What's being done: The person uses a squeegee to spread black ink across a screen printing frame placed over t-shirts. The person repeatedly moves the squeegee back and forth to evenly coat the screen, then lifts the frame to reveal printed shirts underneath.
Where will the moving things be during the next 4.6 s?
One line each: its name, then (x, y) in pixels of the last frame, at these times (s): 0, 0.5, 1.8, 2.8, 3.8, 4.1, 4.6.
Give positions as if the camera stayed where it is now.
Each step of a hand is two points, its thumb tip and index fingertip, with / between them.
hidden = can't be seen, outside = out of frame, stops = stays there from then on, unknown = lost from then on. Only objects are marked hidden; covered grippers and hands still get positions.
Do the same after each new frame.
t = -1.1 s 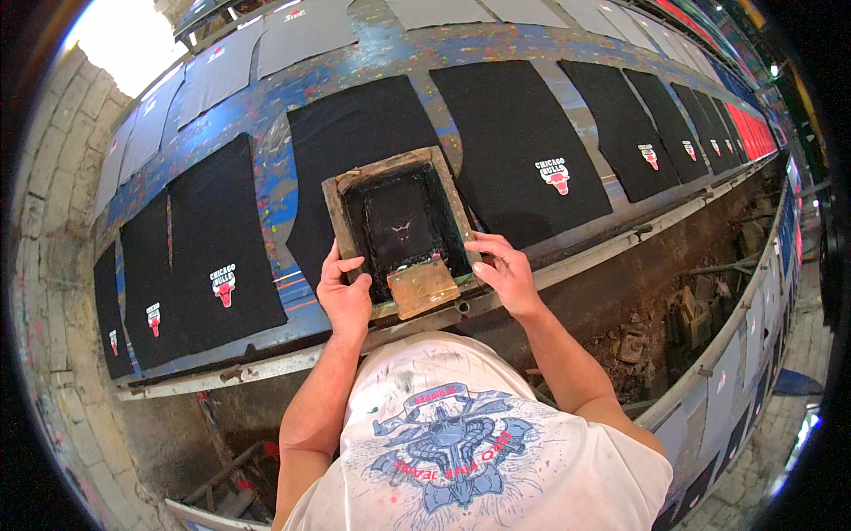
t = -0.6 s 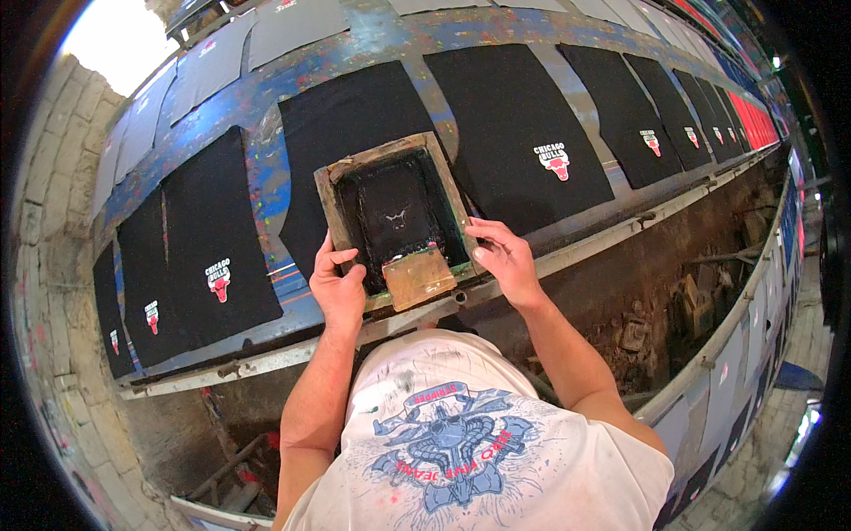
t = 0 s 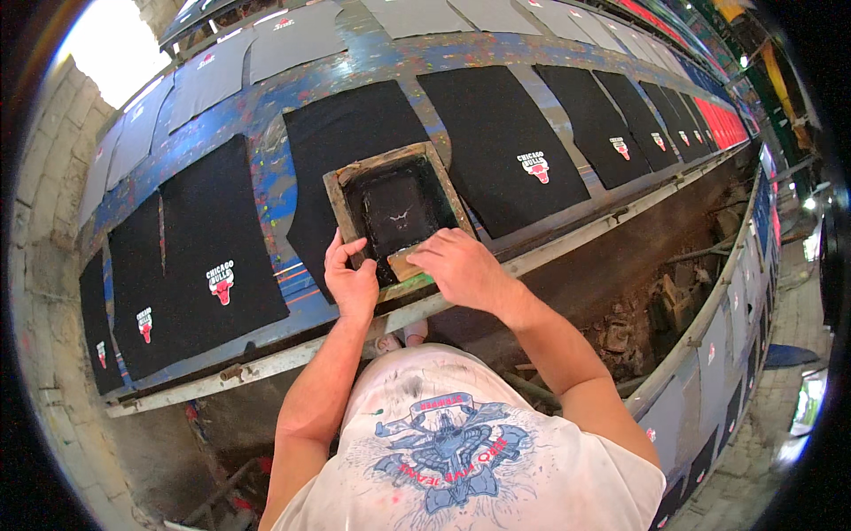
wooden screen printing frame: (400, 222) (403, 221) (399, 224) (439, 185) (535, 179) stops
wooden squeegee: (410, 263) (400, 211) (409, 262) (558, 219) stops
left hand: (366, 261)/(358, 238) (363, 252)/(351, 230) (357, 258)/(347, 237) (397, 241)/(391, 212) (506, 217)/(505, 202) stops
right hand: (432, 272)/(416, 260) (421, 211)/(399, 206) (430, 266)/(404, 257) (505, 225)/(500, 204) (578, 211)/(574, 190) stops

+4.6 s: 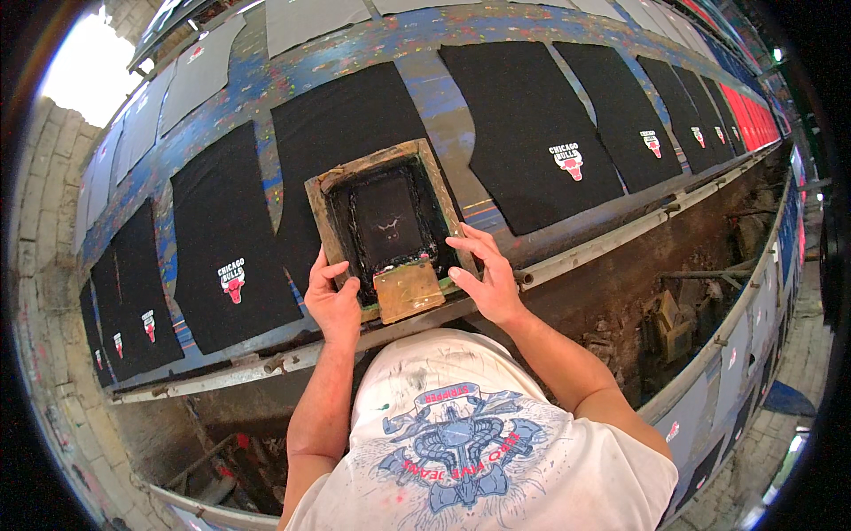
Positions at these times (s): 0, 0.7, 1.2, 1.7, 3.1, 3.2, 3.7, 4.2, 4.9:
wooden screen printing frame: (391, 230) (390, 223) (391, 229) (393, 229) (390, 230) (393, 228) (395, 208) (547, 166) (562, 173)
wooden squeegee: (408, 289) (402, 284) (406, 249) (392, 245) (410, 278) stops
left hand: (353, 279)/(346, 265) (358, 272)/(342, 245) (345, 267)/(342, 244) (348, 265)/(343, 247) (354, 266)/(330, 236) (353, 267)/(330, 235) (343, 258)/(329, 219) (508, 212)/(512, 187) (529, 210)/(530, 200)
right hand: (451, 274)/(451, 242) (425, 302)/(405, 287) (424, 252)/(401, 244) (420, 254)/(388, 245) (443, 265)/(436, 228) (453, 251)/(450, 215) (463, 250)/(455, 218) (599, 214)/(595, 190) (610, 210)/(604, 187)

